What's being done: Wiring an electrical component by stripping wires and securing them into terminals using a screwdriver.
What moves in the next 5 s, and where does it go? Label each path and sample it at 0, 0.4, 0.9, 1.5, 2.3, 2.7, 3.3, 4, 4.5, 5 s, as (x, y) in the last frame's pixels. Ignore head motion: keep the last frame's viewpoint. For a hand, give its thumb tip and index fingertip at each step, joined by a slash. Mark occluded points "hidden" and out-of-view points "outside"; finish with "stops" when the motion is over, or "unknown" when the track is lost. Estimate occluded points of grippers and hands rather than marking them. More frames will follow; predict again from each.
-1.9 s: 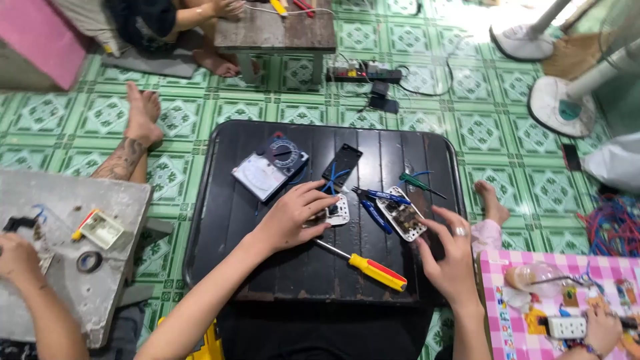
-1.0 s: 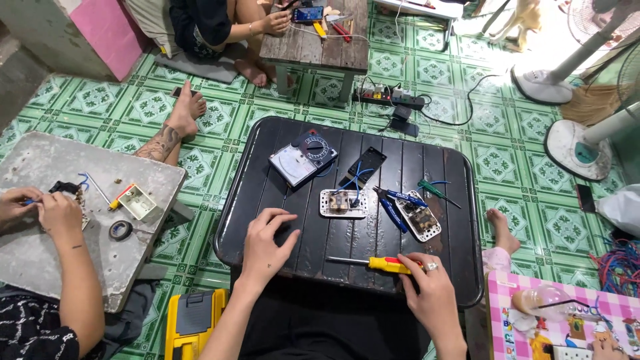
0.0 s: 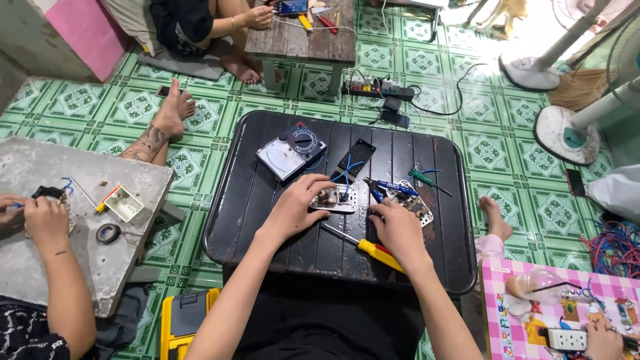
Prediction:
white socket with blue wires: (333, 197) (341, 200) (341, 198) (343, 202) (342, 183) (341, 191) (332, 179) (336, 186) (335, 194) (342, 195)
black socket back box: (353, 161) (353, 161) (364, 160) (362, 163) (359, 147) (354, 151) (347, 137) (354, 142) (348, 151) (352, 156)
blue wire cutters: (383, 190) (383, 190) (383, 190) (383, 190) (383, 190) (383, 190) (380, 187) (383, 167) (372, 169) (373, 167)
left hand: (327, 216)/(334, 185) (334, 214)/(348, 183) (333, 215)/(348, 169) (342, 216)/(355, 188) (348, 200)/(347, 165) (345, 205)/(350, 174) (339, 191)/(336, 155) (339, 198)/(347, 159) (329, 210)/(334, 165) (333, 203)/(345, 175)
right hand: (373, 218)/(370, 211) (371, 218)/(371, 214) (371, 186)/(368, 185) (369, 191)/(375, 193) (399, 162)/(399, 161) (410, 162)/(412, 161) (386, 188)/(392, 191) (388, 171)/(390, 168) (374, 181)/(375, 181) (361, 196)/(365, 194)

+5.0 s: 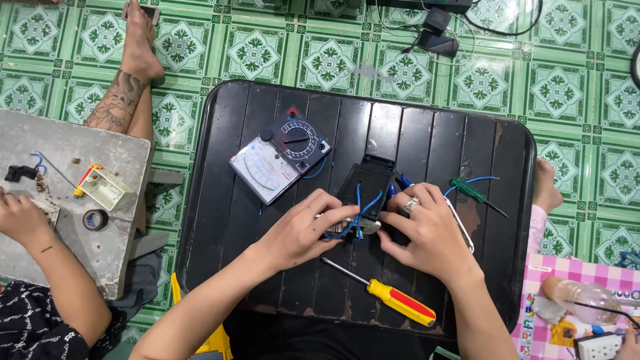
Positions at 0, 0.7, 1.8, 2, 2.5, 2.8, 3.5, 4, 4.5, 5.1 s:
white socket with blue wires: (351, 227) (351, 230) (350, 238) (350, 239) (350, 239) (349, 238) (342, 236) (357, 236) (359, 234) (360, 232)
black socket back box: (368, 187) (375, 195) (367, 178) stops
small green screwdriver: (476, 195) (476, 195) (476, 195) (476, 195) (476, 195) (476, 195) (462, 185) (459, 180) (447, 178) (461, 183)
left hand: (339, 232)/(357, 208) (339, 226)/(361, 222) (349, 256)/(362, 203) (350, 257)/(362, 203) (348, 256)/(361, 202) (348, 256)/(361, 202) (336, 253)/(349, 197) (344, 246)/(378, 206) (349, 241)/(361, 220) (355, 235)/(353, 227)
right hand: (378, 227)/(383, 222) (374, 236)/(385, 227) (390, 214)/(403, 222) (391, 210)/(402, 219) (390, 211)/(400, 220) (391, 210)/(400, 220) (456, 178)/(457, 167) (463, 186)/(460, 169) (460, 178)/(451, 165) (458, 179)/(454, 164)

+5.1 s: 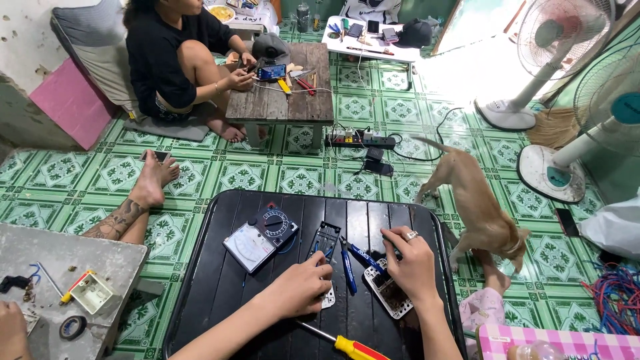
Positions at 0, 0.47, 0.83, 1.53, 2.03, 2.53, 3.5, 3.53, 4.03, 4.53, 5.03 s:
white socket with blue wires: (325, 296) (328, 280) (325, 291) (326, 296) (330, 288) stops
black socket back box: (324, 243) (330, 238) (374, 287) (375, 315) stops
small green screwdriver: (395, 249) (401, 245) (413, 242) (399, 240) (373, 255) (360, 261) (354, 262) stops
left hand: (321, 299)/(319, 292) (326, 284)/(327, 279) (352, 325)/(342, 325) (329, 332)/(332, 279) (331, 318)/(337, 271) (333, 318)/(331, 266) stops
right hand: (387, 241)/(381, 231) (392, 237)/(389, 230) (405, 235)/(403, 224) (392, 240)/(395, 234) (387, 244)/(391, 241) (370, 254)/(377, 250) (360, 257)/(362, 256) (360, 256)/(361, 254) (369, 254)/(363, 239) stops

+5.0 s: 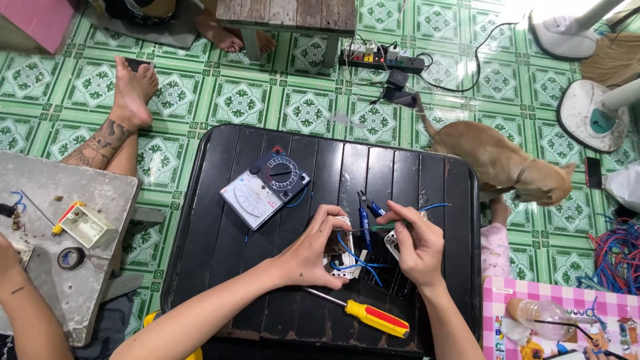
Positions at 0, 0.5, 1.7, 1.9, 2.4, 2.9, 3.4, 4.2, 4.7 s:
right hand: (398, 220)/(387, 203) (395, 225)/(382, 201) (389, 223)/(380, 210) (391, 225)/(387, 202) (389, 226)/(385, 204) (392, 222)/(385, 204) (391, 224)/(386, 201) (391, 217)/(394, 217) (387, 220)/(389, 221)

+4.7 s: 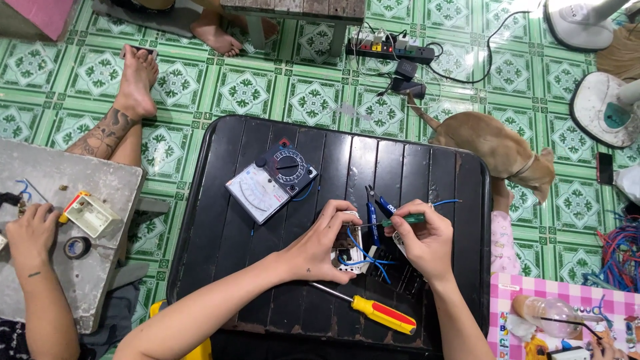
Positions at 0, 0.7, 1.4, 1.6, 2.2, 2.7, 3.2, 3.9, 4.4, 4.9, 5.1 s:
right hand: (394, 216)/(396, 217) (398, 219)/(388, 215) (399, 218)/(389, 211) (396, 222)/(387, 210) (394, 217)/(386, 207) (393, 222)/(392, 198) (394, 220)/(391, 197) (395, 219)/(391, 196) (398, 217)/(389, 200) (402, 220)/(426, 173) (402, 221)/(427, 172)

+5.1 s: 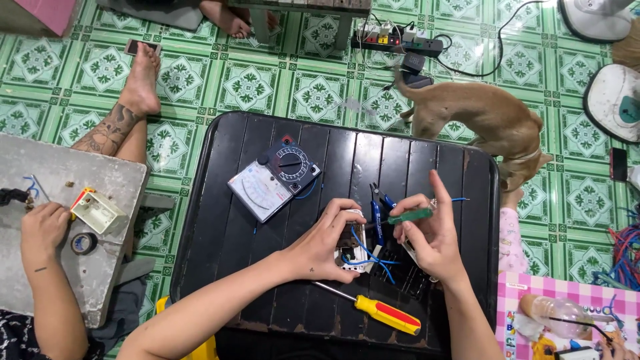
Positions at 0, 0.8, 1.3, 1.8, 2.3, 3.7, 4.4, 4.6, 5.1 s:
small green screwdriver: (397, 218) (380, 241) (374, 236) stops
left hand: (355, 275)/(363, 225) (352, 274)/(366, 215) (350, 273)/(368, 215) (352, 275)/(369, 214) (351, 273)/(369, 211) (353, 277)/(369, 213) stops
right hand: (407, 221)/(434, 171) (374, 224)/(373, 228) (361, 233)/(370, 231) (362, 233)/(373, 231) (364, 233)/(375, 231) (362, 237)/(371, 229) (364, 237)/(371, 228) (366, 238)/(371, 231) (370, 236)/(372, 231)

